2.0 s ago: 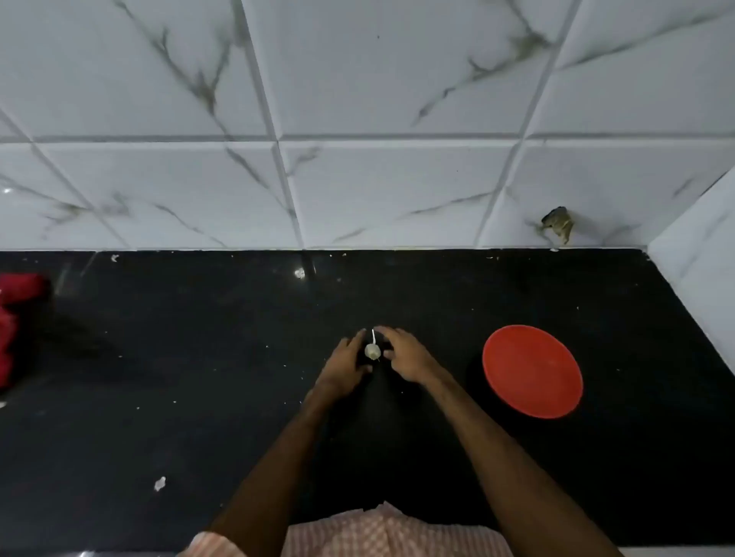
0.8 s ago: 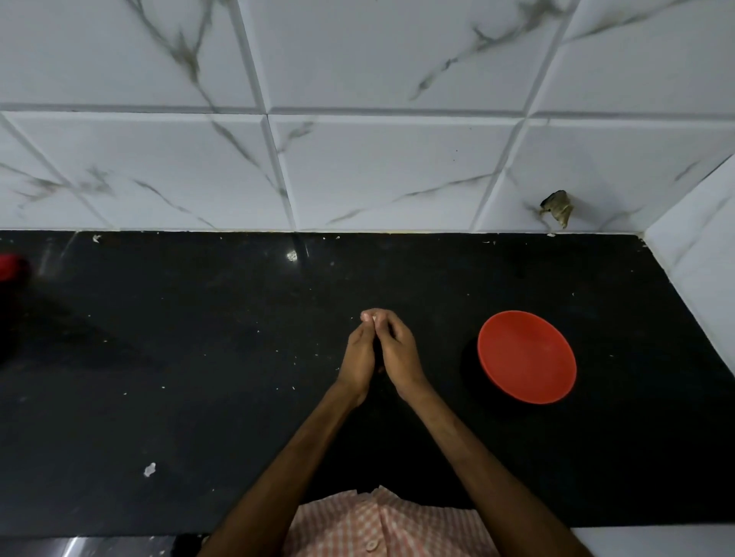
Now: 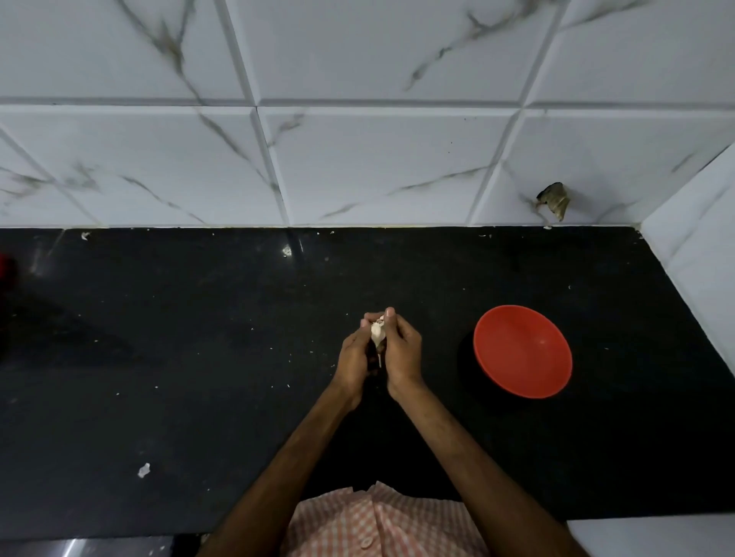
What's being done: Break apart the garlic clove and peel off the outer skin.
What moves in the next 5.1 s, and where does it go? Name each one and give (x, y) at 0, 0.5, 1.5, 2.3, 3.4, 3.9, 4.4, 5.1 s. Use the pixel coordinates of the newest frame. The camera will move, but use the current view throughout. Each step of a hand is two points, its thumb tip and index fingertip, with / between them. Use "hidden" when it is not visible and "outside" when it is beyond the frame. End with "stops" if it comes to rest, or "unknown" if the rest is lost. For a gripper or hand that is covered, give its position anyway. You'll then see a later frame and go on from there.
small white garlic bulb: (378, 332) (371, 327) (373, 338) (370, 350) (382, 338) (384, 338) stops
left hand: (367, 321)/(395, 337) (362, 316)/(374, 326) (358, 325)/(362, 337) (312, 334)/(310, 332) (369, 351)/(365, 345) (361, 331)/(367, 342) (347, 341)/(353, 339) (352, 345)/(351, 341)
right hand: (390, 312)/(370, 319) (392, 316)/(375, 315) (387, 327)/(361, 331) (367, 334)/(358, 341) (362, 332)/(366, 340) (369, 323)/(365, 333) (365, 339)/(369, 342) (374, 337)/(372, 336)

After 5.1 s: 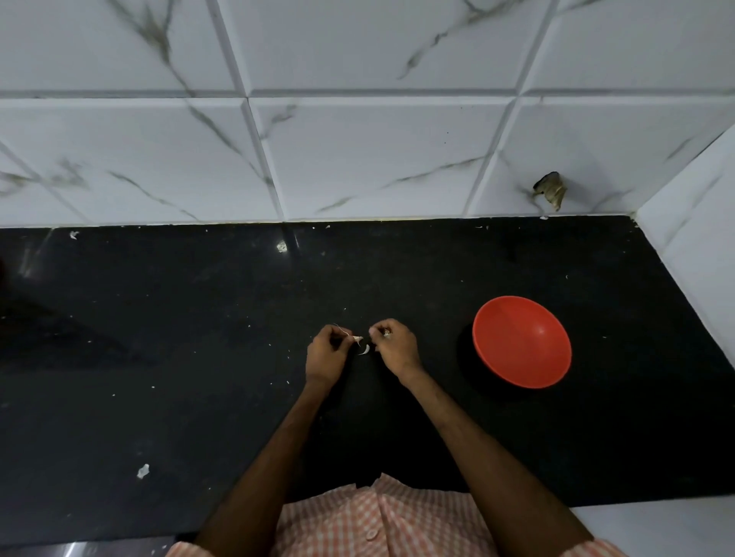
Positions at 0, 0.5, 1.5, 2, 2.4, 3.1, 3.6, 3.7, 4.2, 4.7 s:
small white garlic bulb: (387, 334) (399, 332) (371, 310) (370, 319) (368, 325) (359, 334) (353, 328) (357, 325) (355, 314) (360, 317)
left hand: (351, 340)/(350, 336) (334, 329)/(334, 322) (364, 307)/(391, 321) (363, 318)/(390, 331) (359, 315)/(385, 330) (346, 326)/(371, 338) (343, 314)/(365, 329) (349, 311)/(367, 326) (357, 310)/(385, 327) (352, 312)/(382, 332)
right hand: (373, 331)/(371, 331) (395, 310)/(383, 314) (372, 309)/(359, 304) (378, 317)/(362, 321) (378, 308)/(365, 320) (384, 338)/(386, 335) (398, 336)/(391, 327) (408, 332)/(399, 324) (362, 308)/(352, 309) (368, 311)/(354, 312)

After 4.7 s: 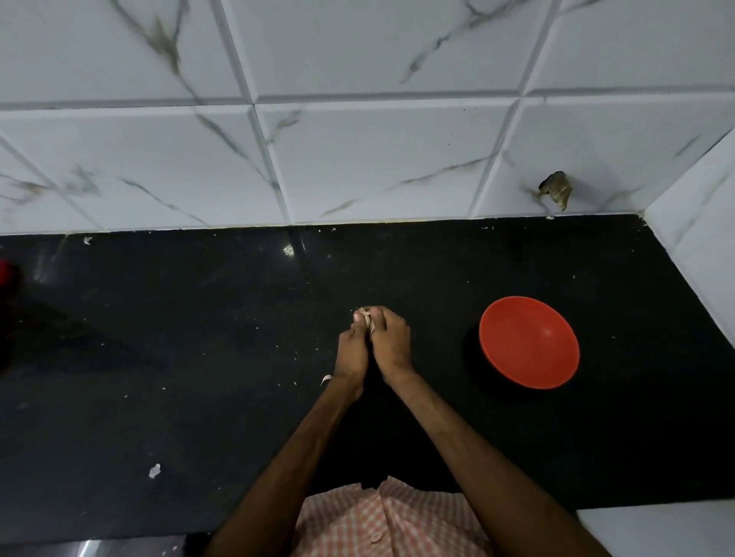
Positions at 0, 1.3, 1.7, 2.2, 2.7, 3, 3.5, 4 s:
small white garlic bulb: (366, 318) (359, 330) (354, 330) (354, 331) (355, 342) (353, 336) (357, 319) (368, 315)
left hand: (358, 313)/(388, 333) (367, 317)/(373, 329) (368, 320)/(377, 327) (371, 316)/(378, 328) (377, 339)/(374, 341) (361, 339)/(360, 328) (365, 321)/(366, 326) (360, 316)/(369, 322)
right hand: (374, 312)/(360, 313) (379, 317)/(373, 317) (365, 316)/(365, 317) (374, 316)/(365, 314) (386, 338)/(384, 333) (401, 332)/(389, 325) (370, 317)/(366, 318) (370, 315)/(370, 318)

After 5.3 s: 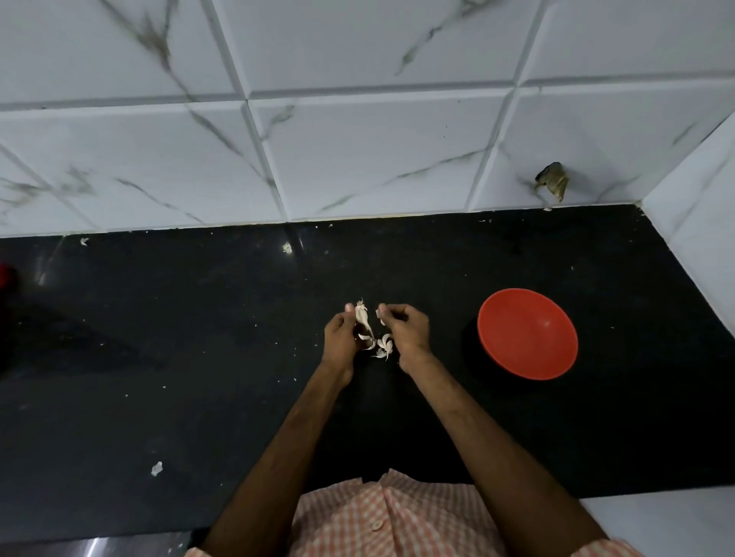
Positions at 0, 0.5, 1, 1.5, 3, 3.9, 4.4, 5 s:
left hand: (352, 305)/(368, 320) (353, 310)/(375, 325) (372, 316)/(379, 322) (367, 316)/(372, 322) (368, 315)/(373, 320) (364, 319)/(373, 329) (364, 313)/(377, 328) (367, 317)/(375, 334)
right hand: (381, 309)/(382, 311) (378, 313)/(381, 319) (379, 309)/(375, 315) stops

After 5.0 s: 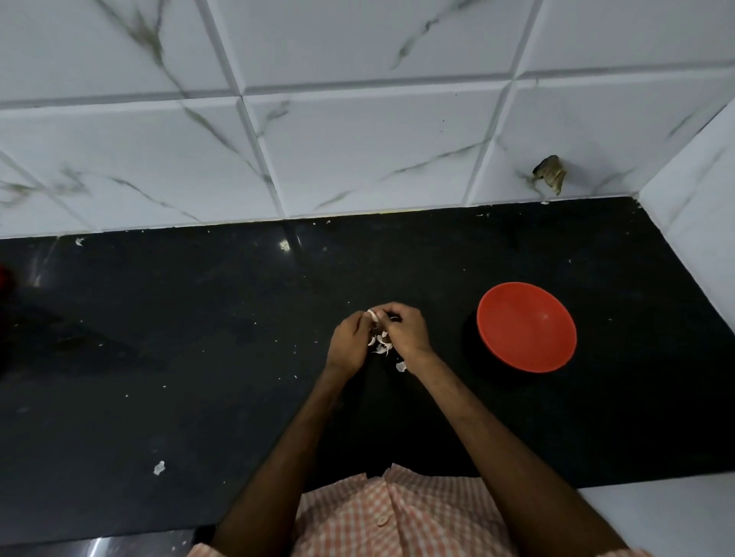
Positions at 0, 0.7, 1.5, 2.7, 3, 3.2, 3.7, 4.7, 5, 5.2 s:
small white garlic bulb: (372, 316) (372, 314) (377, 322) (367, 312) (372, 303) (375, 304) (374, 302) (394, 326) (391, 319) (382, 314)
left hand: (366, 314)/(375, 330) (368, 312)/(367, 328) (370, 311)/(371, 332) (361, 312)/(371, 312) (365, 308)/(369, 306) (368, 307)/(373, 302) (365, 306)/(369, 309) (368, 324)/(373, 321) (381, 316)/(383, 316) (380, 316)/(383, 317)
right hand: (378, 313)/(372, 311) (377, 319)/(375, 314) (377, 323)/(380, 332) (388, 306)/(384, 312) (374, 313)/(373, 309) (377, 313)/(374, 312) (374, 306)/(372, 318) (398, 321)/(390, 327) (393, 322)/(387, 322) (386, 317)/(383, 320)

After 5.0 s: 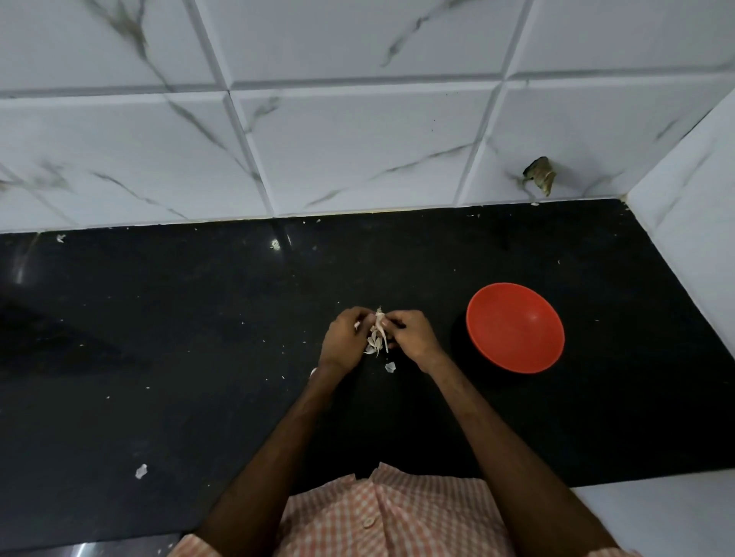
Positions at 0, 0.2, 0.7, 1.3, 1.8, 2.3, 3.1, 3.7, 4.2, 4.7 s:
small white garlic bulb: (380, 319) (372, 314) (363, 309) (371, 316) (372, 320) (360, 311) (365, 298) (366, 309) (352, 314) (363, 309)
left hand: (370, 316)/(373, 315) (369, 316)/(372, 317) (361, 310)/(369, 318) (371, 319)/(371, 321) (364, 325)/(369, 318) (359, 315)/(364, 311) (367, 303)/(378, 304) (360, 310)/(375, 316) (355, 319)/(359, 323) (364, 319)/(371, 313)
right hand: (383, 321)/(376, 322) (375, 317)/(373, 320) (370, 312)/(373, 323) (376, 320)/(376, 339) (376, 324)/(375, 343) (369, 323)/(367, 330) (372, 297)/(356, 303) (380, 303)/(362, 311) (381, 311)/(376, 323) (369, 299)/(353, 309)

